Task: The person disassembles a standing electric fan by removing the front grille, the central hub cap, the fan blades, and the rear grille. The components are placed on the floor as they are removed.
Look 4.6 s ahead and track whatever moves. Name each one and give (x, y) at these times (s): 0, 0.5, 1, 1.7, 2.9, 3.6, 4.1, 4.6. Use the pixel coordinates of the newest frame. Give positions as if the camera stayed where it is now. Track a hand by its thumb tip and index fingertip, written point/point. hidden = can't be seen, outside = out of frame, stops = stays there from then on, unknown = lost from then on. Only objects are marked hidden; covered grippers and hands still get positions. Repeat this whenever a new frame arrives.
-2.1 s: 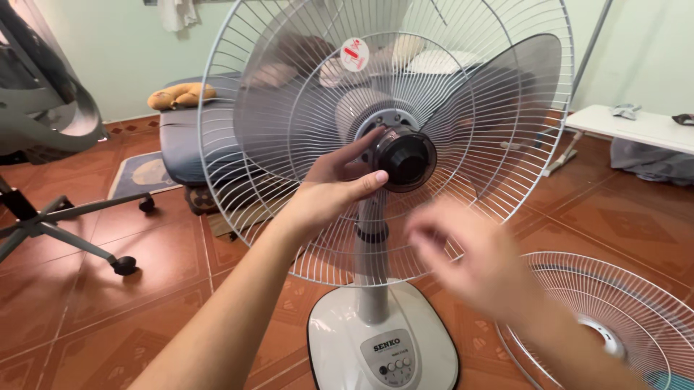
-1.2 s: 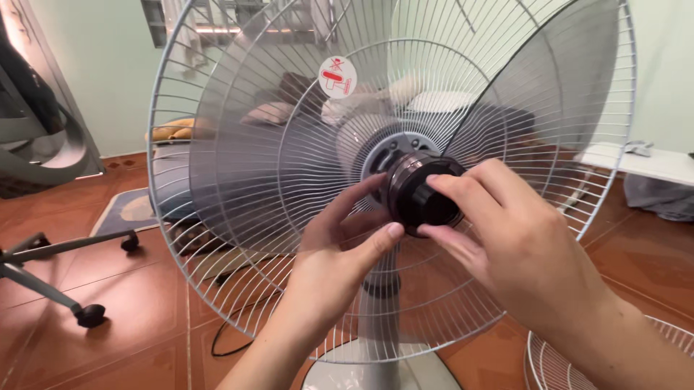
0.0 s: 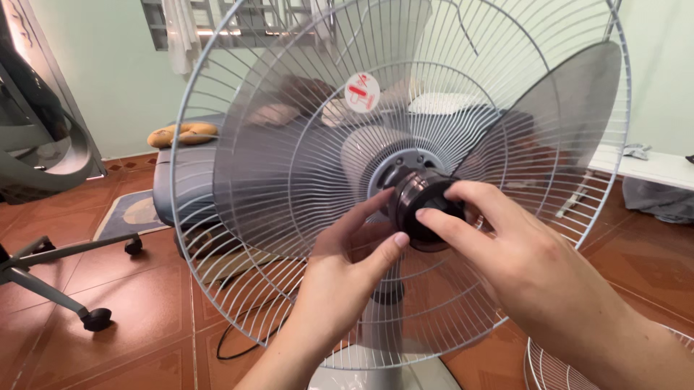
right hand: (459, 257)/(426, 211) (428, 244)/(461, 205) (435, 253)/(485, 239) (450, 257)/(430, 209) (442, 255)/(443, 207) (435, 266)/(428, 225) (441, 254)/(452, 206) (445, 264)/(424, 223)

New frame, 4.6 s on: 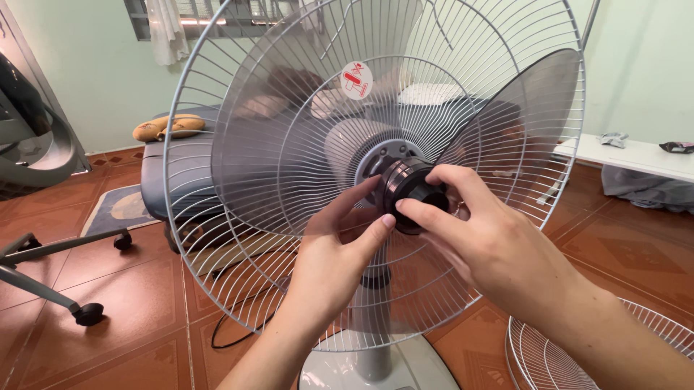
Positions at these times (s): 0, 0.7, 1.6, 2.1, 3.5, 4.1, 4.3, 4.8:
right hand: (426, 242)/(406, 204) (402, 234)/(407, 196) (409, 237)/(406, 200) (429, 233)/(410, 191) (411, 227)/(433, 186) (425, 235)/(423, 195) (415, 230)/(437, 190) (418, 243)/(408, 206)

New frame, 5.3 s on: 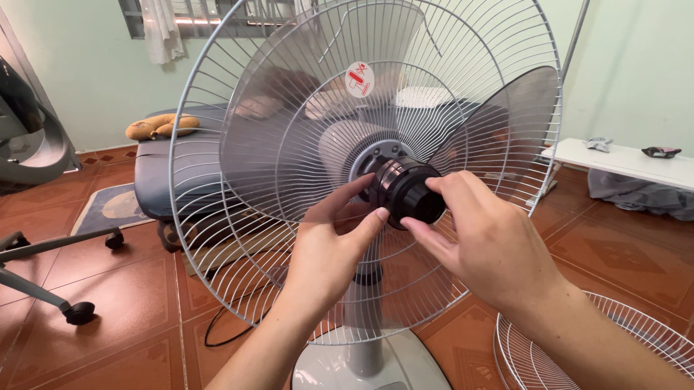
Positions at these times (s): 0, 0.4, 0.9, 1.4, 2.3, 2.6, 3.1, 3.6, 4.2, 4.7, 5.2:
black round hub cap: (419, 197) (425, 201) (457, 205) (518, 228) outside outside outside outside stops
translucent grey three-blade fan propeller: (400, 186) (401, 189) (405, 193) (386, 193) (386, 193) (386, 193) (386, 193) (386, 193) (386, 193) (386, 193) (401, 189)
left hand: (384, 213)/(371, 178) (384, 214)/(371, 178) (385, 217)/(369, 178) (351, 234)/(333, 199) outside/(515, 378) outside/(527, 385) outside/(532, 368) (504, 369)/(503, 341) (395, 301)/(398, 271) (362, 249)/(356, 218) (343, 233)/(363, 208)
right hand: (410, 226)/(432, 183) (419, 226)/(440, 187) (473, 217)/(461, 190) (528, 243)/(520, 211) outside outside outside (612, 354)/(601, 345) (507, 280)/(490, 266) (392, 240)/(427, 165) (381, 234)/(422, 160)

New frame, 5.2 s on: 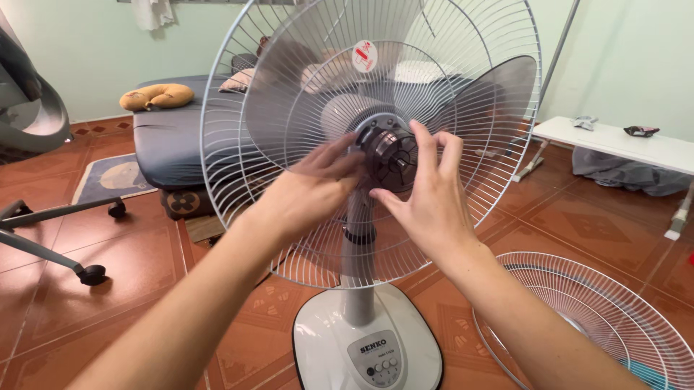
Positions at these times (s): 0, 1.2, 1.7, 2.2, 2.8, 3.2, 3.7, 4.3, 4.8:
translucent grey three-blade fan propeller: (395, 159) (390, 159) (392, 162) (394, 168) (395, 171) (402, 176) (463, 176) (583, 181) (642, 198)
left hand: (339, 193)/(359, 170) (359, 179)/(367, 157) (360, 181)/(366, 157) (359, 188)/(362, 165) (358, 183)/(368, 171) (363, 184)/(370, 170) (373, 193)/(384, 186) (487, 203)/(500, 200) (532, 263)/(535, 251)
right hand: (375, 195)/(417, 122) (381, 189)/(397, 120) (383, 190)/(402, 123) (386, 196)/(408, 127) (392, 200)/(412, 129) (399, 205)/(421, 131) (460, 209)/(501, 123) (583, 217)/(666, 127) (636, 226)/outside

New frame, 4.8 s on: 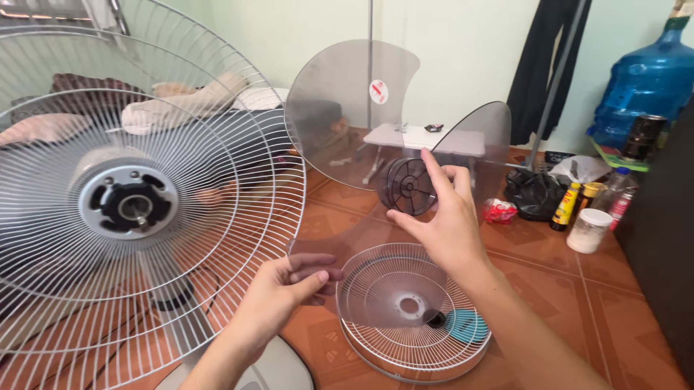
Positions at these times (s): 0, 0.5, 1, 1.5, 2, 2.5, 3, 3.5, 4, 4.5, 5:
translucent grey three-blade fan propeller: (410, 186) (413, 181) (425, 195) (420, 249) (407, 272) (404, 277) (402, 285) stops
black lobed grille lock nut: (132, 205) (132, 205) (132, 205) (132, 205) (132, 205) (132, 205) (132, 205) (132, 205) (132, 205) (132, 205) (152, 207)
left hand: (324, 272)/(334, 258) (357, 266)/(362, 255) (379, 273)/(370, 261) (378, 283)/(366, 269) (394, 296)/(386, 281) (394, 298)/(387, 283) (389, 293)/(383, 278) (360, 277)/(355, 254) (244, 272)/(239, 236) (148, 240)/(132, 205) (144, 234)/(132, 197)
right hand: (390, 216)/(425, 149) (452, 239)/(455, 225) (460, 258)/(456, 250) (444, 296)/(441, 290) (428, 312)/(426, 308) (424, 320)/(432, 319) (423, 309)/(442, 295) (379, 267)/(379, 260) (304, 250)/(300, 239) (198, 232)/(195, 180) (182, 222)/(169, 177)

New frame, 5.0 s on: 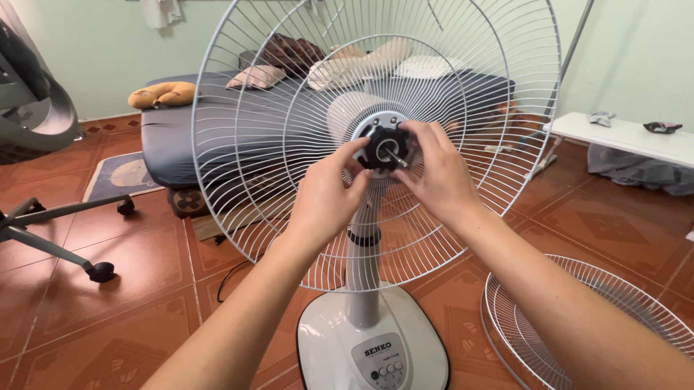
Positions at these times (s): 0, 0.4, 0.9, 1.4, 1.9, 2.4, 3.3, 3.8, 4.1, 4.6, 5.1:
left hand: (368, 173)/(366, 136) (367, 183)/(365, 132) (376, 171)/(365, 140) (374, 169)/(365, 135) (374, 169)/(363, 137) (374, 169)/(362, 138) (374, 169)/(366, 139) (382, 168)/(388, 118) (385, 170)/(385, 121) (384, 170)/(377, 131) (404, 236)/(401, 198)

